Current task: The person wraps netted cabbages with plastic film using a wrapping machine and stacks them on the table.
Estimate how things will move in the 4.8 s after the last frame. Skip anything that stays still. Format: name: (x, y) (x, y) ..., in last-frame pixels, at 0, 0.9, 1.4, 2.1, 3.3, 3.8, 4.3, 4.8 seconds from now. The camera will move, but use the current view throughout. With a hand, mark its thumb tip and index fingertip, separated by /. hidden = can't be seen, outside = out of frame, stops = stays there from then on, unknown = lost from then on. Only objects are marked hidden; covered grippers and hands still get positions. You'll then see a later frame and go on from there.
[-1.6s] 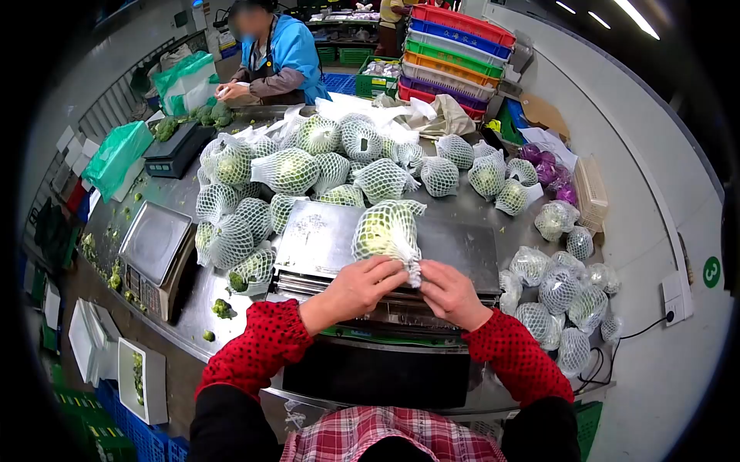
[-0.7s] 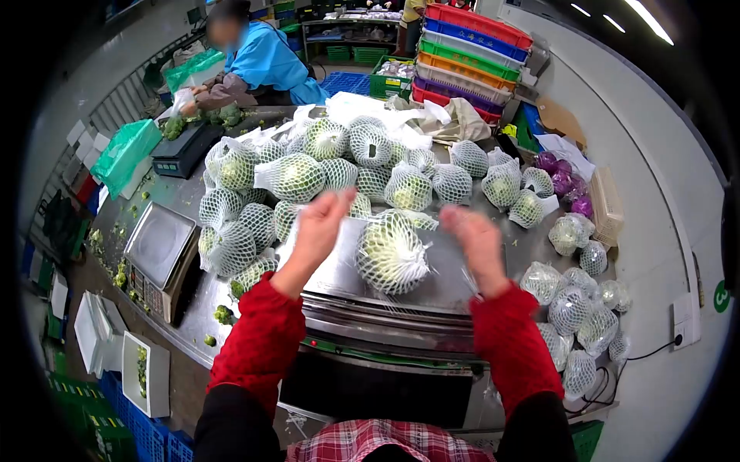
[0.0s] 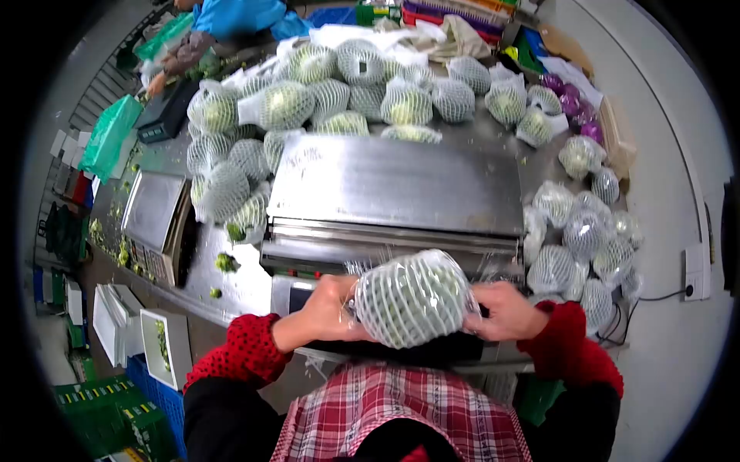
cabbage in white foam net: (412, 299) (394, 369) (409, 447) (597, 239) (584, 232) stops
cabbage in white foam net: hidden hidden hidden (391, 108) (396, 131) (402, 175) (402, 175) (413, 180)
left hand: (382, 327)/(385, 290) (371, 368)/(370, 364) (376, 444)/(412, 411) (417, 128)/(383, 89) (377, 156)/(372, 144) (335, 239)/(305, 248) (266, 115)/(290, 138) (369, 195)/(380, 141)
right hand: (462, 321)/(455, 307) (419, 373)/(419, 376) (376, 393)/(371, 381) (613, 253)/(624, 248) (424, 148)/(432, 130) (490, 257)/(512, 260) (556, 151)/(540, 141) (449, 192)/(441, 160)

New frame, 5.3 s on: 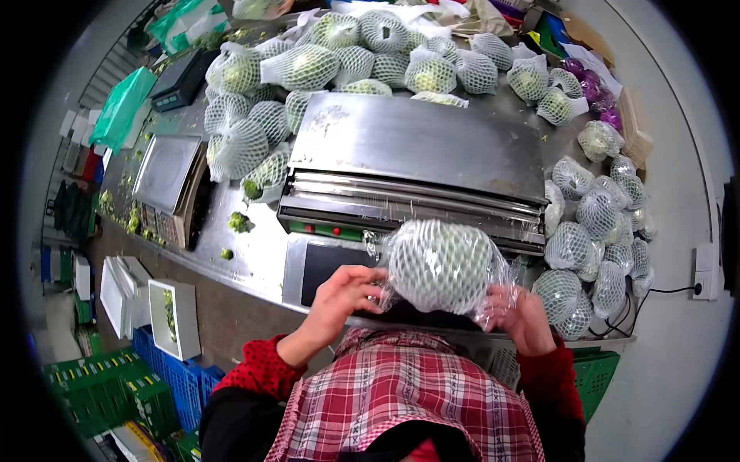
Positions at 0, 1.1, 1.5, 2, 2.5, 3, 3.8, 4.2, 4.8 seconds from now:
cabbage in white foam net: (441, 267) (441, 331) (638, 240) (629, 241) stops
cabbage in white foam net: hidden (431, 67) (429, 64) (419, 70) (432, 46) (432, 134) (448, 141) stops
left hand: (359, 282)/(373, 271) (428, 319)/(443, 302) (430, 86)/(412, 46) (405, 46)/(397, 31) (409, 41)/(403, 53) (445, 59)/(411, 46) (347, 202)/(361, 189) (344, 203)/(355, 191) (358, 191)/(359, 195)
right hand: (515, 287)/(493, 289) (496, 331)/(481, 309) (665, 241)/(653, 234) (416, 71)/(425, 54) (438, 33)/(451, 35) (470, 130)/(488, 120) (528, 228)/(512, 213) (534, 232)/(520, 212) (526, 231)/(517, 229)

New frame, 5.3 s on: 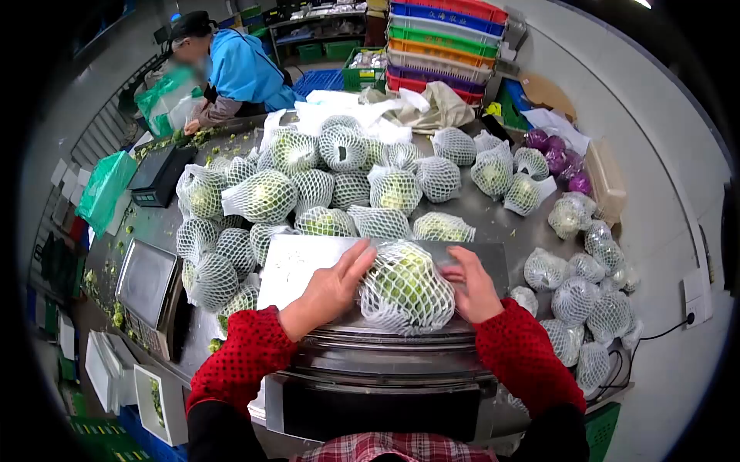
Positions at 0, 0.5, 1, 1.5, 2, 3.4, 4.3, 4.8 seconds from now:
cabbage in white foam net: (406, 288) (404, 416) (396, 426) (381, 451) outside outside (654, 350) hidden
left hand: (355, 271)/(369, 252) (368, 419)/(369, 385) (339, 429)/(349, 431) (362, 446)/(364, 447) outside outside (500, 256)/(479, 230) (460, 219)/(430, 220)
right hand: (447, 285)/(451, 254) (452, 416)/(437, 394) (457, 446)/(451, 440) (404, 449)/(404, 454) outside outside (669, 365)/(657, 351) (534, 224)/(529, 223)

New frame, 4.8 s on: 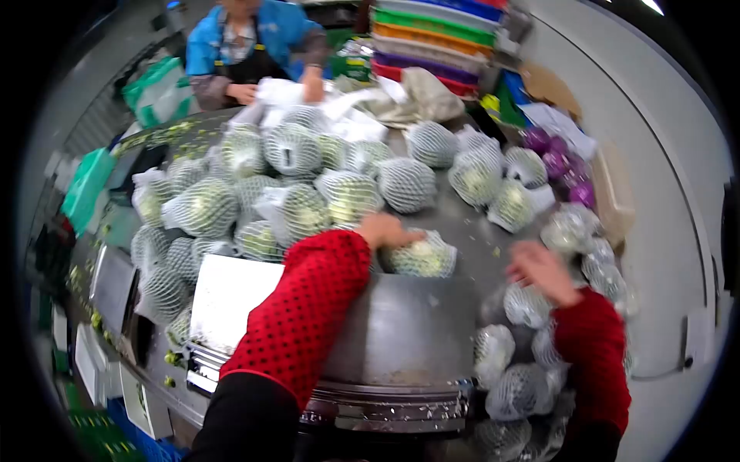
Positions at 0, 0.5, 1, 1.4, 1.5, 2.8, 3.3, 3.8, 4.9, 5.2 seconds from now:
cabbage in white foam net: (421, 256) (392, 251) (281, 377) (281, 377) (281, 377) outside outside outside hidden hidden
left hand: (425, 238)/(392, 235) (374, 219)/(343, 214) (233, 378)/(217, 361) (244, 402)/(239, 408) (206, 440)/(207, 454) outside outside outside (419, 304)/(407, 272) (415, 297)/(402, 272)
right hand: (518, 256)/(512, 251) (442, 228)/(452, 190) (444, 401)/(465, 401) (421, 432)/(429, 441) outside outside outside outside (569, 229)/(565, 233) (500, 206)/(518, 199)

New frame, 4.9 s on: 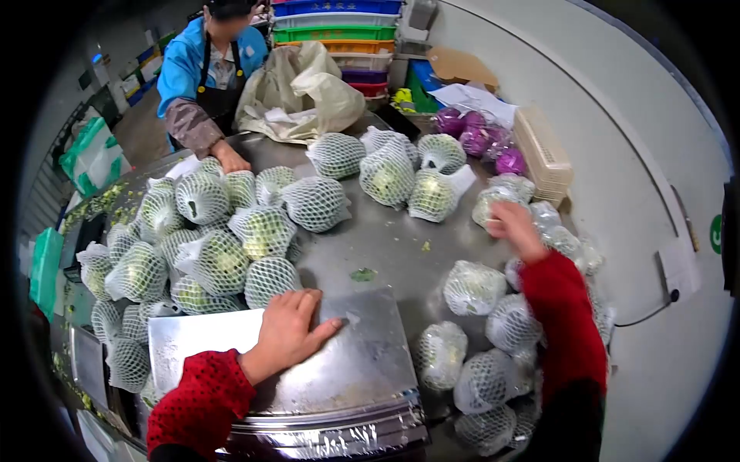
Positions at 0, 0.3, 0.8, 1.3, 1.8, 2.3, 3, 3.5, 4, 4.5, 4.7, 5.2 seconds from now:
cabbage in white foam net: (434, 194) (425, 193) (273, 366) (267, 370) (267, 370) (265, 413) outside outside (565, 411) hidden hidden hidden
cabbage in white foam net: (387, 174) (387, 174) (387, 174) (387, 174) (387, 174) (387, 174) (387, 174) (387, 174) (387, 174) (387, 174) (388, 191) (246, 388)
left hand: (337, 325)/(318, 297) (331, 320)/(314, 298) (233, 390)/(219, 357) (218, 438)/(209, 438) (193, 353)/(200, 350) (227, 447)/(205, 420) outside outside outside (318, 321)/(303, 298) (315, 317)/(301, 298) (239, 388)/(222, 350)
right hand: (493, 205)/(492, 210) (420, 199)/(440, 187) (287, 379)/(284, 328) (369, 437)/(392, 435) (309, 348)/(300, 334) (296, 453)/(269, 420) outside outside (606, 443)/(593, 417) (449, 211)/(471, 189) (386, 200)/(413, 173) (259, 363)/(274, 323)

